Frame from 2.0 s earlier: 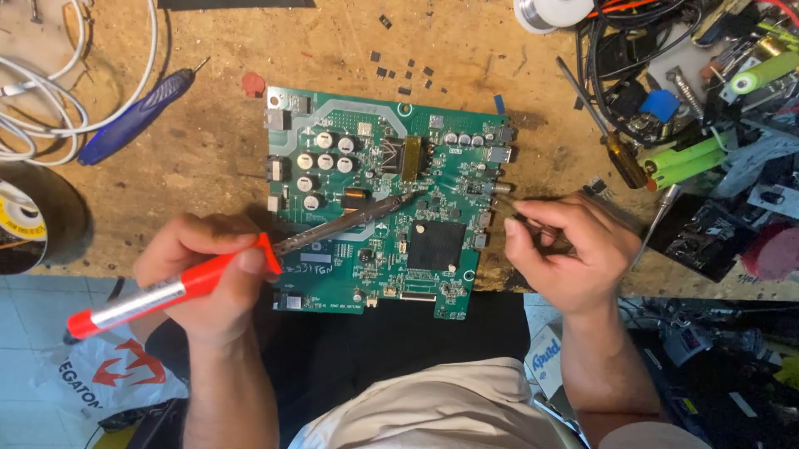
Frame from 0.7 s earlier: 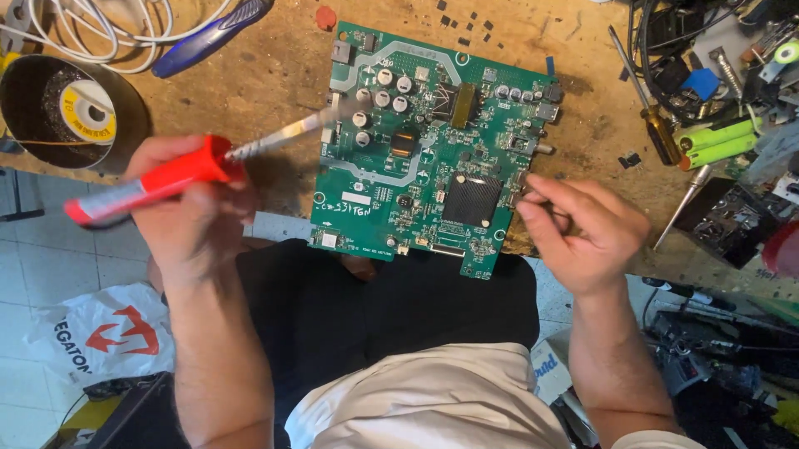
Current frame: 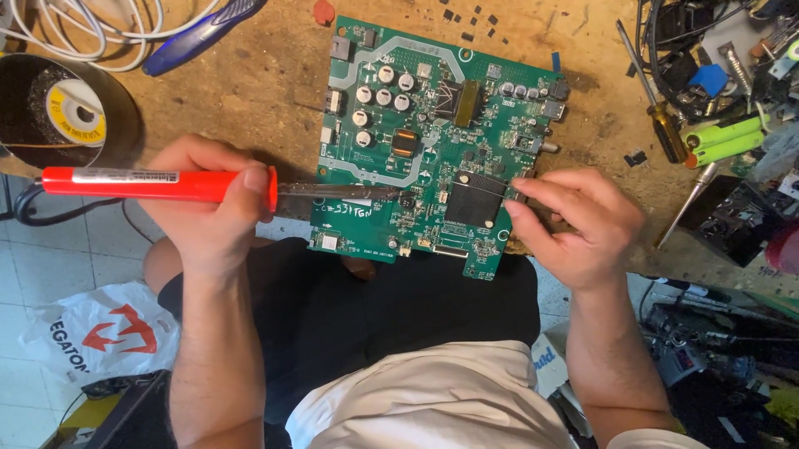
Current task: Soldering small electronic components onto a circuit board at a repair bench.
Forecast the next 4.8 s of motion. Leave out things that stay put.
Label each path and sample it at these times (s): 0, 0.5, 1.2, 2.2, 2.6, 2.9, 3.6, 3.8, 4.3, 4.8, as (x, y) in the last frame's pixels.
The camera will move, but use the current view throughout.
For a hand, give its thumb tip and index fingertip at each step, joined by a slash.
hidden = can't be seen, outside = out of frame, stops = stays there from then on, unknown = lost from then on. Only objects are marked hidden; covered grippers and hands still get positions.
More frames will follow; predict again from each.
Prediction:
metal tweezers: (509, 192) (510, 192) (507, 193) (499, 205) (509, 216) stops
right hand: (508, 196)/(519, 183) (508, 196)/(521, 183) (507, 196)/(518, 184) (501, 206)/(507, 196) (516, 214)/(518, 211) stops

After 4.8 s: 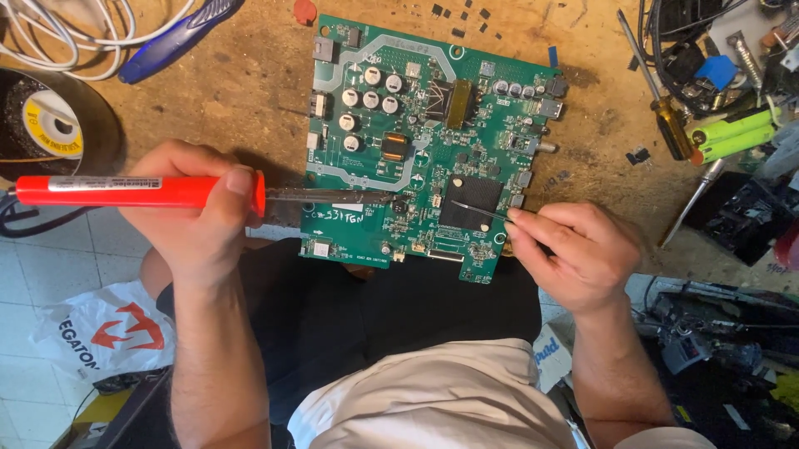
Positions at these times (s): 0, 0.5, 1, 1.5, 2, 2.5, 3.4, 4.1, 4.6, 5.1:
red-handled soldering iron: (208, 193) (207, 194) (206, 194) (207, 195) (206, 178) (207, 164) stops
metal tweezers: (502, 217) (502, 217) (501, 217) (501, 218) (502, 217) (502, 216) (531, 212) (583, 182) (622, 159) (622, 159)
white spool of solder wire: hidden hidden hidden hidden hidden hidden hidden outside (657, 32) (601, 191)
left hand: (241, 168)/(229, 175) (241, 168)/(228, 174) (241, 168)/(229, 174) (236, 170)/(223, 176) (241, 155)/(229, 166) (247, 142)/(235, 161) (248, 145)/(236, 161) (251, 141)/(243, 164) (251, 139)/(240, 166) (251, 143)/(236, 166)
right hand: (512, 212)/(516, 213) (511, 214)/(515, 213) (511, 212)/(512, 213) (512, 213)/(513, 214) (512, 213)/(513, 213) (512, 213)/(514, 212) (531, 217)/(546, 202) outside (627, 65)/(671, 39) (539, 164)/(555, 163)

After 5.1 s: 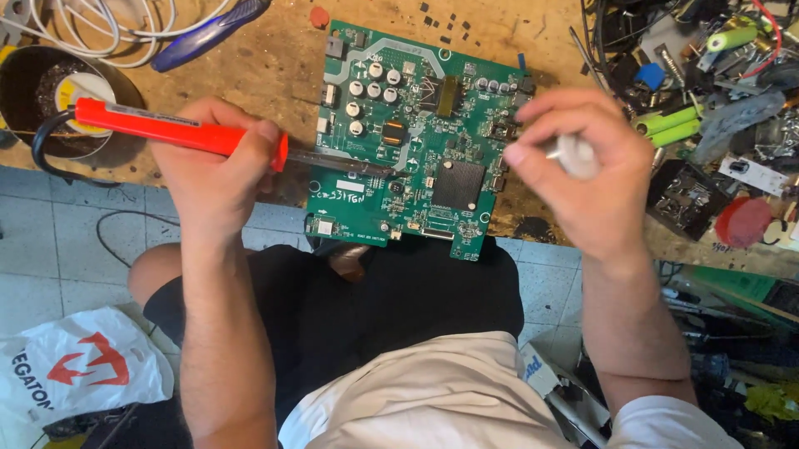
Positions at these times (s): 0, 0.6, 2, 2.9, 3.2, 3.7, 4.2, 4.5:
white spool of solder wire: (571, 156) (496, 173) (495, 174) (487, 181) (482, 181) (482, 182) (490, 179) (489, 179)
left hand: (271, 122)/(257, 142) (269, 124)/(257, 139) (267, 124)/(256, 139) (265, 125)/(252, 143) (266, 125)/(255, 143) (266, 124)/(252, 141) (254, 126)/(244, 139) (264, 124)/(251, 141)
right hand: (519, 138)/(533, 136) (460, 159)/(459, 166) (458, 160)/(458, 167) (456, 165)/(456, 174) (454, 168)/(456, 175) (457, 167)/(455, 177) (462, 161)/(459, 170) (462, 161)/(460, 172)

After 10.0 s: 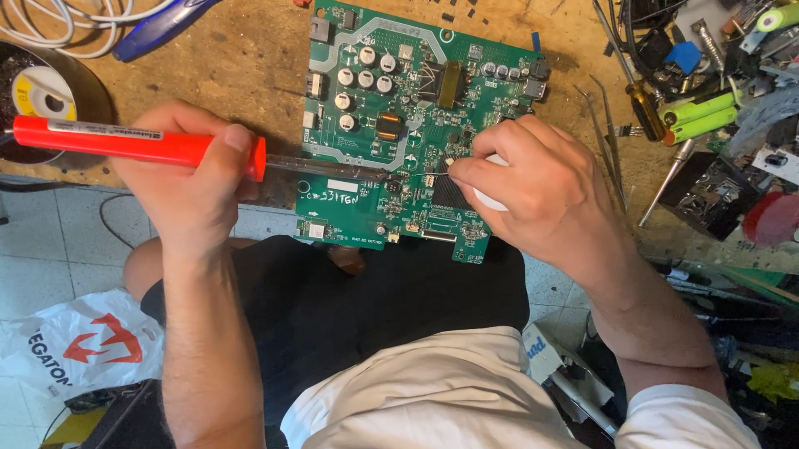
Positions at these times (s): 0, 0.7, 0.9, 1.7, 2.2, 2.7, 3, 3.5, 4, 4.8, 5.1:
red-handled soldering iron: (205, 151) (197, 150) (191, 144) (236, 63) (238, 65) (235, 64) (230, 63) (232, 62) (229, 60) (224, 59) (221, 60)
white spool of solder wire: (494, 182) (498, 178) (529, 174) (596, 228) (595, 228) (594, 226) (594, 226) (595, 225) (593, 225) (578, 214) (576, 210)
left hand: (244, 128)/(231, 144) (236, 124)/(225, 139) (211, 114)/(205, 135) (252, 38)/(240, 42) (254, 37)/(240, 42) (250, 34)/(237, 42) (238, 36)/(224, 45) (239, 34)/(228, 43) (236, 31)/(224, 43) (230, 32)/(221, 43) (224, 29)/(215, 43)
right hand: (460, 164)/(462, 173) (464, 162)/(462, 168) (480, 159)/(481, 162) (565, 190)/(577, 190) (562, 188)/(573, 188) (564, 188)/(572, 187) (562, 187)/(571, 186) (564, 187)/(572, 184) (562, 187)/(572, 186) (551, 181)/(561, 179) (537, 189)/(562, 170)

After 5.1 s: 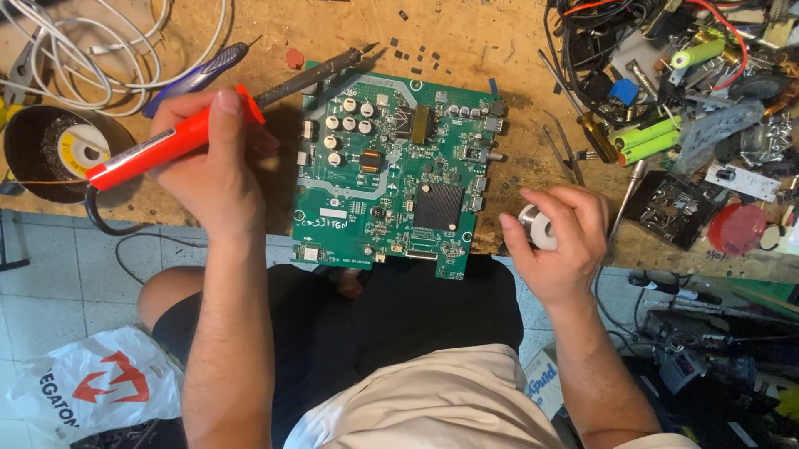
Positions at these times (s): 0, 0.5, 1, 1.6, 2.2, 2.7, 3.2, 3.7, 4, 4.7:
red-handled soldering iron: (226, 116) (223, 116) (209, 109) (210, 109) (208, 111) (207, 113) (206, 113) (206, 114) (203, 113) (173, 155)
metal tweezers: (563, 155) (565, 169) (481, 78) (449, 69) (448, 65) (441, 63) (440, 58) (439, 62) (470, 55) (618, 192)
left hand: (228, 94)/(222, 103) (224, 93)/(219, 101) (196, 88)/(208, 105) (191, 91)/(204, 106) (191, 91)/(203, 106) (186, 95)/(201, 109) (185, 96)/(197, 109) (186, 95)/(198, 108) (182, 97)/(198, 112) (138, 167)/(159, 160)
right hand: (505, 210)/(526, 193) (560, 177)/(578, 167) (487, 88)/(487, 70) (452, 72)/(457, 59) (457, 62)/(462, 61) (446, 58)/(449, 57) (446, 56)/(450, 46) (447, 67)/(451, 50) (477, 67)/(484, 48) (618, 213)/(638, 211)

